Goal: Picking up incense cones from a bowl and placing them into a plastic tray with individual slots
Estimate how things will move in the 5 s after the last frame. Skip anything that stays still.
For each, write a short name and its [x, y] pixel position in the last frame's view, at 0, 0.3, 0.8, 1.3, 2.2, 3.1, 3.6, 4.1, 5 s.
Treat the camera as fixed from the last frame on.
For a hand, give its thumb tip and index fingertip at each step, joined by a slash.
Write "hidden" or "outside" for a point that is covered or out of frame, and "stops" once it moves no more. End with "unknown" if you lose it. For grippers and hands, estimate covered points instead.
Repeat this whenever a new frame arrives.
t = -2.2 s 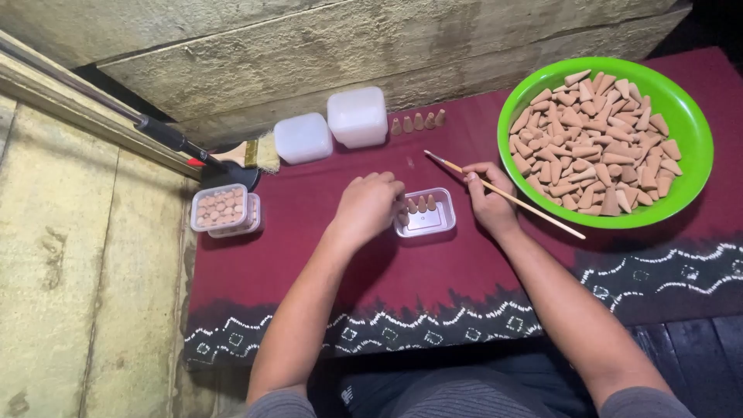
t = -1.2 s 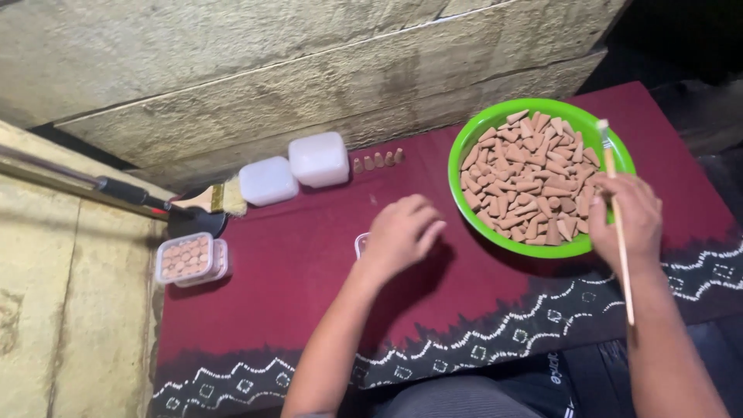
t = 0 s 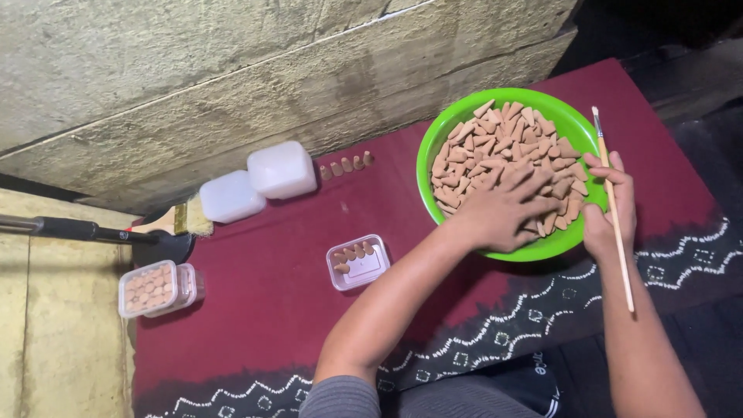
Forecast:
thin wooden paintbrush: [613, 209] [606, 210] [607, 211] [606, 212] [607, 213] [609, 221] [607, 225] [610, 201] [426, 255]
tan incense cone: hidden hidden hidden hidden hidden hidden hidden [485, 162] [345, 205]
left hand: [538, 235]/[563, 202] [517, 198]/[522, 179] [513, 148]/[503, 122] [515, 174]/[525, 156] [517, 244]/[521, 203] [535, 279]/[543, 235] [519, 204]/[515, 185] [479, 161]/[485, 151] [341, 203]/[345, 194]
right hand: [594, 210]/[592, 175] [587, 208]/[586, 176] [588, 209]/[588, 179] [582, 207]/[585, 182] [580, 207]/[585, 182] [576, 203]/[581, 196] [575, 203]/[573, 200] [591, 190]/[585, 172] [392, 232]/[384, 225]

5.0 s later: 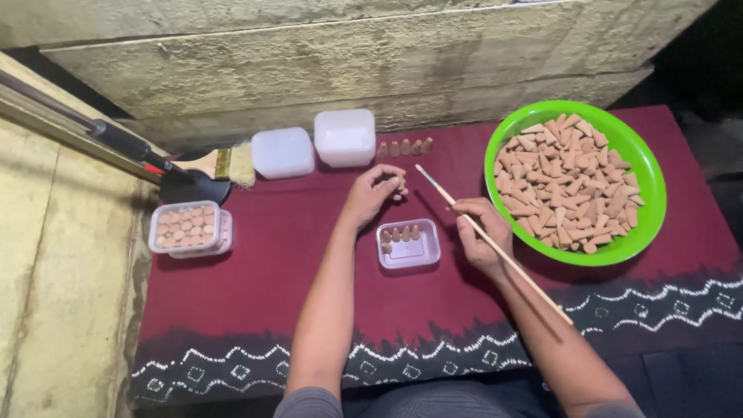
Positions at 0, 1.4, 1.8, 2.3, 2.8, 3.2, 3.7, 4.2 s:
right hand: [461, 215]/[455, 207] [459, 217]/[452, 211] [454, 220]/[447, 219] [455, 219]/[446, 213] [459, 219]/[451, 215] [455, 218]/[447, 214] [450, 221]/[442, 218] [446, 222]/[439, 219]

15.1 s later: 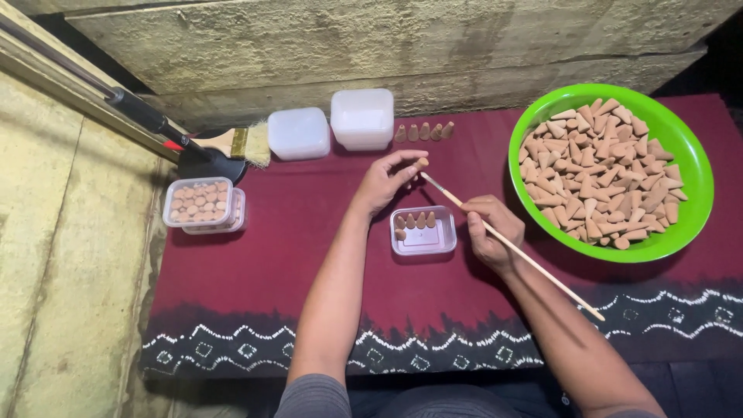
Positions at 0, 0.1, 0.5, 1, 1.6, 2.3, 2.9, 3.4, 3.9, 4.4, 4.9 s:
thin wooden paintbrush: [512, 246] [516, 243] [522, 234] [516, 239] [514, 239] [511, 234] [512, 220] stops
tan incense cone: [423, 163] [420, 165] [418, 172] [417, 172] [417, 172] [416, 164] [415, 180] [426, 237] [416, 240] hidden hidden
left hand: [418, 168]/[425, 152] [414, 165]/[427, 155] [411, 167]/[426, 163] [412, 167]/[427, 164] [413, 168]/[428, 165] [411, 164]/[418, 152] [413, 176]/[414, 165] [414, 232]/[421, 226] [413, 237]/[413, 234] stops
right hand: [473, 210]/[464, 208] [480, 207]/[470, 205] [481, 198]/[473, 197] [473, 204]/[467, 205] [472, 206]/[467, 206] [472, 201]/[465, 201] [474, 195]/[467, 192] stops

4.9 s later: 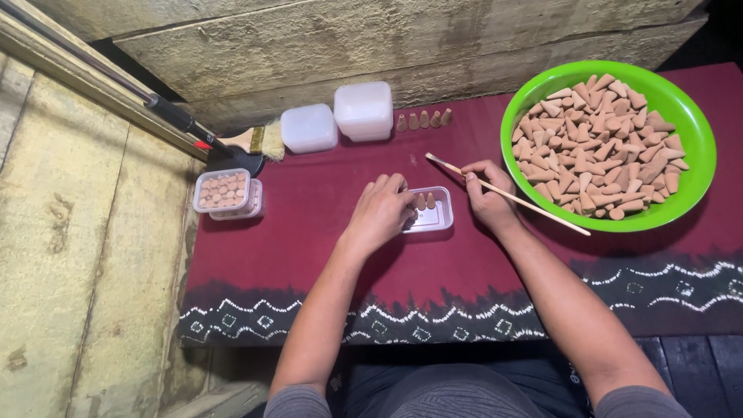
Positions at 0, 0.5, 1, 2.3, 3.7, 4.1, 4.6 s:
thin wooden paintbrush: [507, 194] [508, 195] [510, 196] [703, 157] [737, 157] [705, 158] [703, 159]
left hand: [410, 216]/[408, 211] [409, 215]/[406, 209] [411, 217]/[410, 210] [568, 224]/[586, 201] [588, 187]/[605, 168] [587, 163]/[583, 154] [595, 156]/[606, 149]
right hand: [469, 173]/[462, 171] [469, 173]/[462, 171] [470, 173]/[462, 171] [692, 147]/[693, 126] [699, 136]/[709, 118] [685, 148]/[693, 133] [686, 151]/[691, 134]

